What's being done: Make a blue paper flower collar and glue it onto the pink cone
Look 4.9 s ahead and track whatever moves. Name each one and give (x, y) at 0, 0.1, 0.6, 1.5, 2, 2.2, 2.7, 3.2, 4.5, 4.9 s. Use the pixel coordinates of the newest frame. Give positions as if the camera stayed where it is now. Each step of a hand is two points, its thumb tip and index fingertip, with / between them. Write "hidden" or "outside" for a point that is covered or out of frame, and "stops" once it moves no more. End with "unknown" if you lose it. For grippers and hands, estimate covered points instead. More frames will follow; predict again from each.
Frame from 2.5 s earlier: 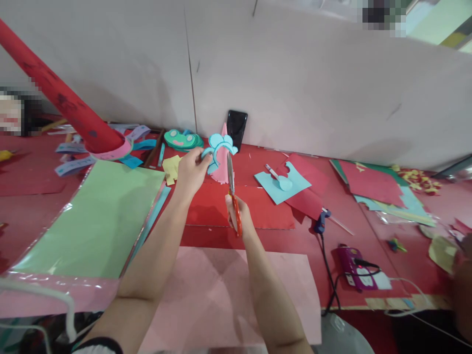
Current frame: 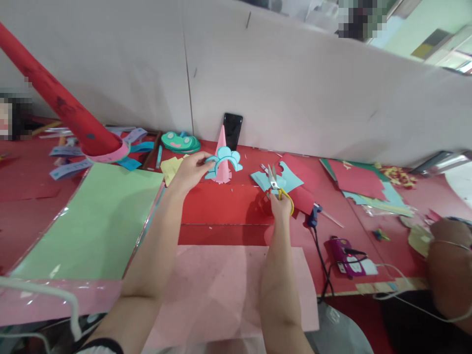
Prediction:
blue paper flower collar: (223, 158) (221, 157) (219, 158) (232, 165) (233, 164) (236, 163) (233, 165) (235, 165) (237, 156) (237, 156)
scissors with red and yellow handles: (275, 189) (274, 193) (272, 201) stops
left hand: (215, 163)/(216, 163) (213, 163)/(215, 161) (210, 160)/(211, 152) (222, 160)/(219, 161) (222, 160)/(222, 161) (224, 163)/(222, 164) (223, 162)/(222, 163) (222, 160)/(221, 163) (217, 159)/(216, 163) (220, 161)/(216, 166)
right hand: (272, 193)/(271, 197) (275, 196)/(272, 200) (252, 162)/(249, 159) (246, 169)/(246, 162) (250, 167)/(254, 166) (254, 165)/(257, 164) (252, 162)/(248, 156) (247, 166)/(244, 165) (249, 163)/(249, 167) (250, 164)/(250, 168)

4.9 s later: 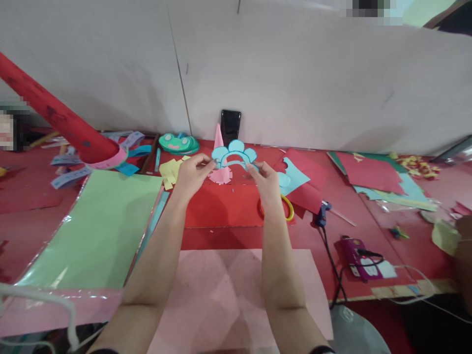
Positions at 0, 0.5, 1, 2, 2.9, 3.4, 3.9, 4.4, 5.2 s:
blue paper flower collar: (234, 155) (232, 158) (233, 156) (230, 166) (231, 164) (230, 164) (231, 156) stops
left hand: (216, 162)/(213, 168) (215, 167)/(211, 142) (216, 163)/(214, 148) (215, 158)/(209, 162) (211, 158)/(209, 164) (212, 159)/(209, 164) (211, 160)/(211, 162) (214, 168)/(213, 150) (214, 167)/(214, 165)
right hand: (248, 164)/(249, 167) (247, 168)/(255, 154) (249, 166)/(255, 156) (248, 164)/(247, 167) (248, 164)/(247, 167) (246, 165)/(247, 170) (246, 165)/(247, 167) (248, 167)/(249, 165) (254, 163)/(251, 163)

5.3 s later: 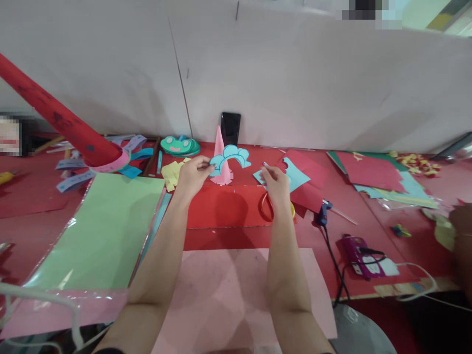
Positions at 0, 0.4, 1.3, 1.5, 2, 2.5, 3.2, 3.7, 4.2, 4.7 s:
blue paper flower collar: (230, 157) (231, 155) (230, 156) (230, 151) (245, 165) (242, 165) (229, 149) (243, 153) stops
scissors with red and yellow handles: (274, 198) (274, 193) (274, 195) (275, 186) (259, 175) (258, 175) (235, 194) (240, 194) stops
left hand: (214, 166)/(214, 165) (218, 166)/(218, 165) (216, 164)/(216, 165) (214, 161)/(214, 161) (230, 171)/(229, 170) (230, 176)/(229, 176) (220, 162)/(218, 162) (227, 166)/(226, 165) (229, 167)/(228, 166) (230, 170)/(228, 165)
right hand: (263, 167)/(260, 168) (267, 201)/(276, 191) (274, 206)/(285, 189) (270, 193)/(279, 185) (246, 173)/(253, 170) (245, 176)/(253, 172) (226, 197)/(226, 194) (229, 195)/(228, 192) stops

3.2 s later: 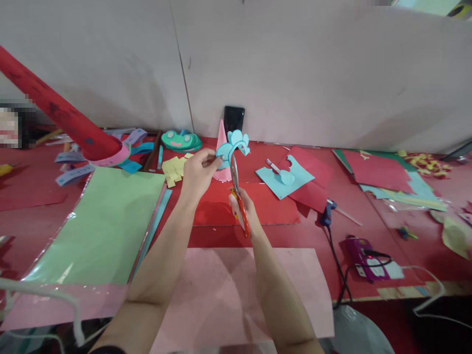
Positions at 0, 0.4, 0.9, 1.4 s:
blue paper flower collar: (232, 145) (247, 150) stops
left hand: (222, 158)/(220, 159) (230, 162)/(229, 162) (231, 164)/(230, 163) (233, 167)/(231, 162)

